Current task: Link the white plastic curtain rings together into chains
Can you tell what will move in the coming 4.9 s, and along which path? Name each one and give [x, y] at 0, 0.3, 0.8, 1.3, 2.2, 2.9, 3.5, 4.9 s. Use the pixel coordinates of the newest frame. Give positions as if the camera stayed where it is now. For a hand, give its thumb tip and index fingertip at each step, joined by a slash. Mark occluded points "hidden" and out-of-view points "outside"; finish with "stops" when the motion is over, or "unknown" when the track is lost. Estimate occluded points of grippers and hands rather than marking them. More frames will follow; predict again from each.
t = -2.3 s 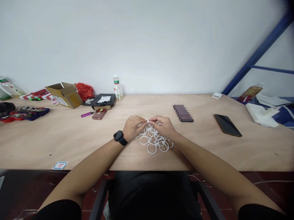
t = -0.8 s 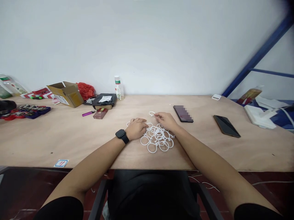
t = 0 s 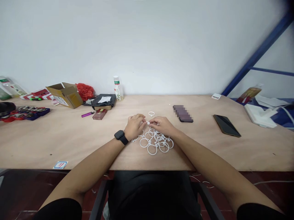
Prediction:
white plastic curtain ring: [147, 123] [148, 123] [149, 123] [149, 124] [154, 117] [155, 117] [155, 117] hidden
white plastic curtain ring: hidden hidden hidden hidden [138, 128] [140, 122] [147, 120] [148, 118]
left hand: [146, 122]/[145, 123] [147, 124]/[147, 124] [148, 123]/[148, 123] [148, 123]/[147, 124] [137, 126]/[138, 127] [139, 119]/[142, 119] [145, 120]/[145, 116] [146, 119]/[146, 118]
right hand: [150, 125]/[148, 124] [149, 124]/[147, 122] [150, 121]/[148, 121] [150, 122]/[148, 122] [155, 118]/[153, 116] [148, 127]/[142, 121] [149, 122]/[149, 124] [149, 122]/[148, 120]

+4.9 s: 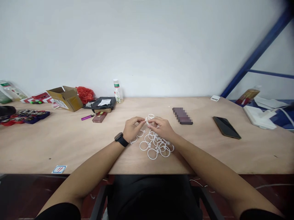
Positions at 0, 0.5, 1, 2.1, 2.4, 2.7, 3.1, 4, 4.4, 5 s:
white plastic curtain ring: [147, 120] [152, 117] [146, 114] stops
white plastic curtain ring: [140, 133] [141, 132] [146, 128] [153, 120] [153, 118] [149, 119] [149, 119] [149, 119] [149, 119] hidden
white plastic curtain ring: hidden hidden hidden [133, 128] [133, 131] [137, 131] [144, 129] [147, 127] [148, 127] [153, 119]
left hand: [146, 122]/[146, 121] [142, 131]/[142, 130] [145, 125]/[145, 125] [136, 130]/[139, 128] [133, 132]/[137, 130] [138, 129]/[140, 129] [145, 127]/[145, 128] [147, 126]/[147, 125] [147, 125]/[147, 126] [146, 134]/[146, 132]
right hand: [149, 125]/[147, 123] [157, 119]/[154, 117] [149, 126]/[146, 123] [155, 120]/[154, 120] [158, 118]/[156, 115] [153, 123]/[151, 121] [148, 130]/[144, 125] [149, 127]/[142, 123] [149, 126]/[145, 125] [155, 119]/[152, 116]

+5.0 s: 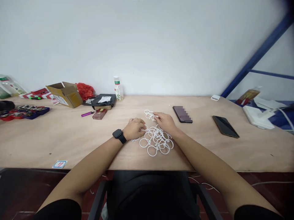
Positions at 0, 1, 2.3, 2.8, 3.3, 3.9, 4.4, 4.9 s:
white plastic curtain ring: [145, 129] [148, 122] [155, 117] [155, 117] hidden hidden hidden hidden
white plastic curtain ring: hidden hidden [135, 129] [141, 126] [146, 123] [147, 123] [152, 117] [154, 115]
white plastic curtain ring: [136, 137] [136, 137] [136, 137] [136, 137] [136, 137] [136, 137] [136, 137] [141, 129]
left hand: [146, 131]/[146, 130] [149, 124]/[150, 124] [133, 125]/[133, 126] [139, 124]/[140, 125] [145, 121]/[144, 122] [147, 124]/[145, 126] [143, 127]/[143, 126] [139, 126]/[139, 127]
right hand: [155, 117]/[152, 113] [150, 123]/[146, 123] [159, 117]/[156, 116] [149, 126]/[146, 122] [149, 124]/[147, 124] [149, 124]/[148, 124] [154, 118]/[153, 118] [157, 116]/[155, 114]

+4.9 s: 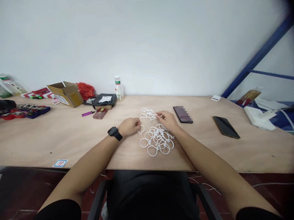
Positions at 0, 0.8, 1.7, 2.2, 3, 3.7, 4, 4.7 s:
white plastic curtain ring: [141, 129] [147, 123] [154, 115] hidden hidden hidden hidden hidden
white plastic curtain ring: [144, 142] [144, 142] [144, 142] [145, 143] [147, 125] [148, 125] [154, 116] [156, 117]
left hand: [139, 126]/[139, 127] [147, 123]/[147, 123] [151, 139]/[148, 137] [144, 139]/[145, 140] [144, 124]/[146, 122] [147, 124]/[147, 124] [149, 127]/[148, 125] [152, 135]/[151, 126]
right hand: [157, 116]/[155, 114] [148, 122]/[147, 122] [156, 116]/[154, 114] [155, 117]/[153, 116] [150, 124]/[147, 124] [150, 123]/[146, 123] [155, 116]/[152, 114] [163, 123]/[159, 122]

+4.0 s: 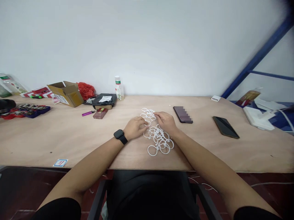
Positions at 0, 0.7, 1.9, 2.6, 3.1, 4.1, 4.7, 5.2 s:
white plastic curtain ring: hidden [161, 125] [152, 124] [150, 123] [149, 124] [154, 117] hidden hidden
white plastic curtain ring: hidden hidden [145, 137] [145, 137] [145, 137] [145, 131] [145, 124] [143, 136]
left hand: [149, 127]/[149, 125] [153, 134]/[151, 126] [151, 128]/[151, 126] [148, 123]/[148, 123] [148, 123]/[147, 124] [145, 128]/[146, 128] [144, 121]/[142, 123] [145, 126]/[148, 125]
right hand: [155, 116]/[152, 114] [163, 122]/[160, 122] [154, 124]/[158, 128] [151, 121]/[149, 121] [150, 123]/[149, 124] [156, 117]/[154, 115] [150, 125]/[148, 124] [151, 126]/[148, 127]

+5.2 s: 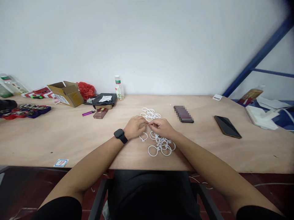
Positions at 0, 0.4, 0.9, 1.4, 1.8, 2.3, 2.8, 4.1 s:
white plastic curtain ring: [143, 136] [144, 135] [146, 122] [148, 124] [149, 125] [158, 117] [159, 118] hidden
white plastic curtain ring: hidden hidden hidden hidden hidden hidden [155, 132] [151, 127]
left hand: [145, 126]/[148, 125] [144, 140]/[146, 138] [148, 125]/[147, 125] [148, 125]/[147, 125] [148, 126]/[148, 126] [156, 141]/[160, 135] [153, 136]/[153, 134] [150, 125]/[148, 127]
right hand: [151, 126]/[148, 127] [152, 124]/[150, 124] [149, 125]/[148, 125] [150, 124]/[148, 124] [150, 123]/[148, 124] [158, 116]/[155, 113] [166, 126]/[161, 125] [151, 125]/[150, 126]

